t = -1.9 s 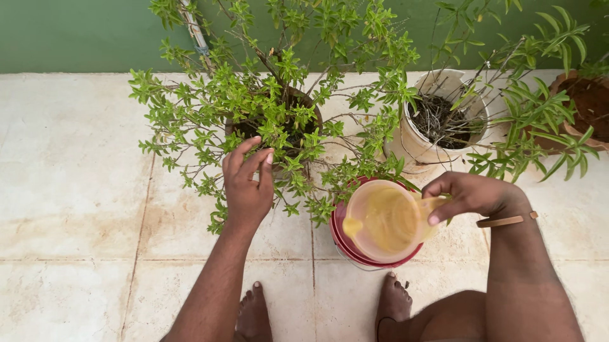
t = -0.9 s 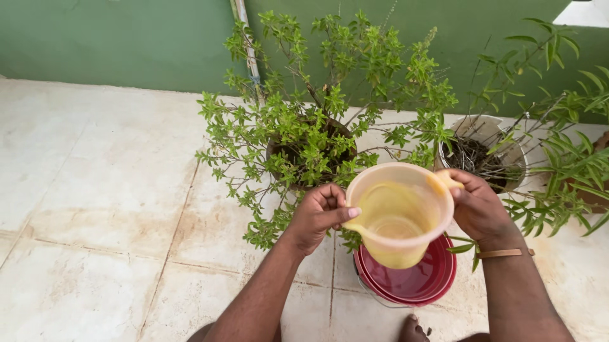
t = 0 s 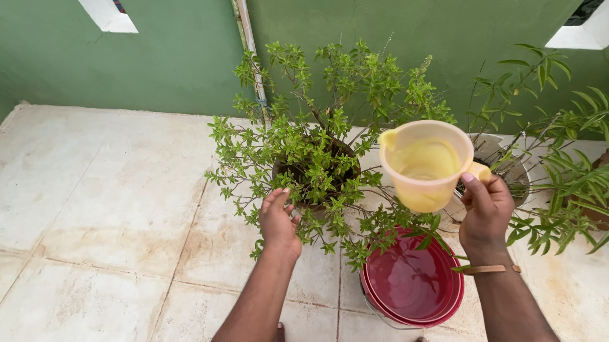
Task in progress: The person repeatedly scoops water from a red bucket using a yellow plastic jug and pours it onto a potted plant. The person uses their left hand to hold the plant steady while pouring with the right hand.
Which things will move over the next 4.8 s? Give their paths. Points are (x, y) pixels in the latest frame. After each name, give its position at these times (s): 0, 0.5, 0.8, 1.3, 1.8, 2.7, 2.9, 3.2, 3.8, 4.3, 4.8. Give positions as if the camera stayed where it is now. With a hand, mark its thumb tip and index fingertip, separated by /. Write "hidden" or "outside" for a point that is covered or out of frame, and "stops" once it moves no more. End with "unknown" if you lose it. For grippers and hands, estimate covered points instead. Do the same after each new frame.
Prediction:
yellow plastic jug: (426, 165) (447, 157) (476, 146) (496, 145) (463, 139) (468, 140) (473, 141) (416, 142) (438, 146) (438, 145) (406, 143)
left hand: (289, 192)/(285, 190) (286, 193)/(282, 190) (286, 193)/(282, 191) (285, 193)/(281, 191) (285, 192)/(281, 190) (282, 191)/(278, 190) (282, 192)/(278, 191) (282, 193)/(278, 191) (286, 191)/(281, 190) (282, 192)/(277, 191) (278, 192)/(273, 191)
right hand: (471, 176)/(472, 179) (463, 176)/(485, 181) (483, 175)/(503, 183) (490, 178)/(511, 182) (430, 173)/(443, 170) (442, 166)/(463, 169) (434, 169)/(447, 166) (382, 172)/(397, 163) (432, 166)/(457, 168) (399, 174)/(411, 169) (385, 173)/(406, 166)

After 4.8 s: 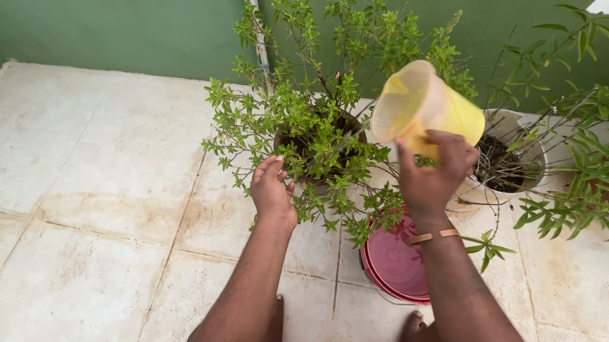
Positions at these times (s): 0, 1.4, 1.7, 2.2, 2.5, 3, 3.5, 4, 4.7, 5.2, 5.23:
yellow plastic jug: (426, 111) (458, 104) (452, 111) (456, 113) (452, 115) (453, 116) (451, 117) (447, 117) (464, 103) (410, 104) (410, 105)
left hand: (281, 160)/(275, 159) (283, 161)/(279, 159) (278, 160)/(282, 154) (273, 155)/(280, 158) (280, 158)/(284, 153) (287, 156)/(287, 155) (300, 158)/(290, 154) (278, 157)/(284, 153) (272, 154)/(280, 168) stops
right hand: (399, 143)/(424, 137) (402, 149)/(416, 147) (413, 146)/(437, 144) (422, 146)/(447, 145) (420, 148)/(446, 143) (423, 147)/(449, 143) (422, 147)/(447, 142) (419, 146)/(444, 142) (411, 149)/(426, 156) (383, 164)/(393, 163) (383, 164)/(392, 163)

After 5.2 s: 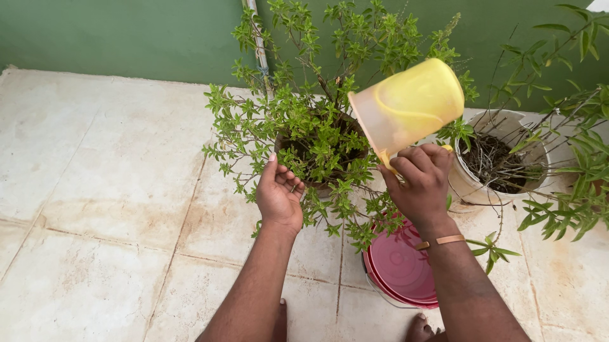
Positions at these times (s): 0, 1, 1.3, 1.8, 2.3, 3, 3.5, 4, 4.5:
yellow plastic jug: (409, 107) (441, 113) (439, 117) (481, 114) (453, 115) (427, 115) (409, 120) (424, 121) (429, 128)
left hand: (272, 158)/(280, 172) (279, 158)/(285, 171) (282, 156)/(287, 170) (288, 156)/(293, 170) (334, 171)/(329, 163) (327, 173)/(326, 166) (331, 180)/(328, 171) (329, 184)/(329, 181) (328, 178)/(324, 178)
right hand: (383, 167)/(393, 166) (501, 140)/(479, 126) (504, 146)/(475, 136) (511, 157)/(494, 172) (498, 154)/(483, 177) (472, 149)/(457, 169) (453, 149)/(433, 155) (467, 148)/(448, 151) (474, 151)/(455, 146)

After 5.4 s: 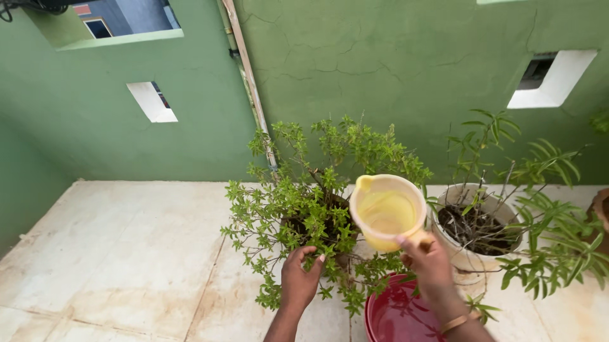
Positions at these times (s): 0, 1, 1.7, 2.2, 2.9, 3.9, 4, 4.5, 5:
yellow plastic jug: (387, 212) (436, 221) (409, 340) (405, 338) (402, 334) (420, 215) (433, 200) (485, 202) (382, 201)
left hand: (321, 258)/(314, 251) (318, 265)/(313, 257) (315, 264)/(312, 260) (314, 265)/(311, 261) (308, 263)/(305, 260) (301, 261)/(298, 258) (300, 261)/(297, 259) stops
right hand: (402, 239)/(403, 237) (461, 244)/(467, 250) (409, 325)/(418, 318) (398, 337)/(410, 329) (400, 339)/(408, 329) (455, 225)/(460, 224) (456, 225)/(467, 222) (459, 228)/(471, 218) (376, 223)/(391, 212)

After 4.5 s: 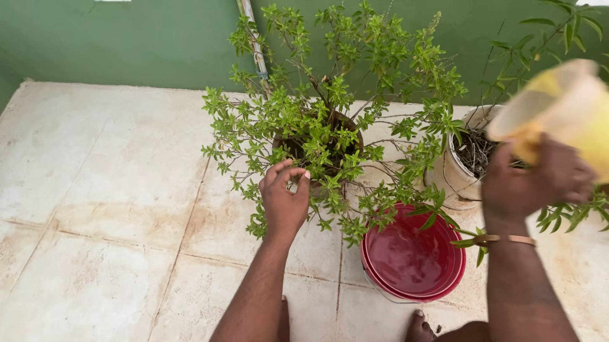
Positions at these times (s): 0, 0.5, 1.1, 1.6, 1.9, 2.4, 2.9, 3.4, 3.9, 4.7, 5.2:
yellow plastic jug: (559, 119) (420, 111) (553, 118) (437, 105) (433, 114) (419, 107) (421, 132) (453, 222) (433, 241) (418, 241) (426, 252)
left hand: (307, 178)/(305, 176) (304, 176)/(301, 174) (299, 178)/(297, 176) (303, 179)/(300, 177) (303, 181)/(301, 179) (312, 185)/(307, 174) (335, 189)/(329, 169) (336, 190)/(328, 170) (335, 188)/(326, 167) stops
right hand: (510, 150)/(530, 138) (407, 139)/(429, 126) (502, 146)/(521, 137) (392, 150)/(398, 143) (417, 140)/(440, 131) (444, 131)/(456, 134) (486, 138)/(482, 145) (500, 182)/(503, 197) (420, 234)/(431, 236) (410, 251)/(416, 236) (440, 256)/(441, 239)

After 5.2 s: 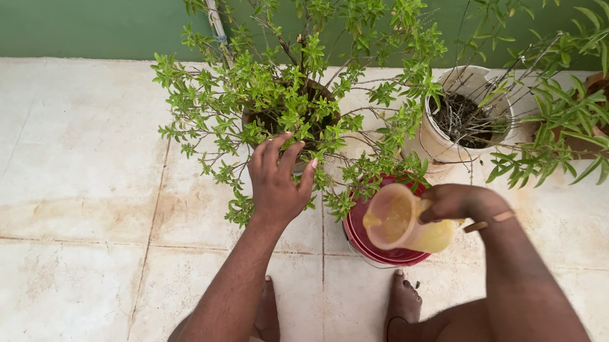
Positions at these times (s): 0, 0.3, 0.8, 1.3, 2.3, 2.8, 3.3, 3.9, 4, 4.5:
yellow plastic jug: (406, 219) (420, 199) (458, 152) (406, 44) hidden outside outside (418, 61) (420, 79) (401, 81)
left hand: (311, 165)/(299, 144) (308, 161)/(296, 142) (262, 132)/(255, 128) (258, 137)/(252, 133) (259, 138)/(254, 137) (240, 137)/(238, 132) (247, 136)/(244, 131) (270, 141)/(262, 135) (270, 141)/(263, 134) (310, 146)/(299, 134)
right hand: (420, 223)/(419, 206) (446, 205)/(446, 191) (465, 133)/(494, 124) outside unknown

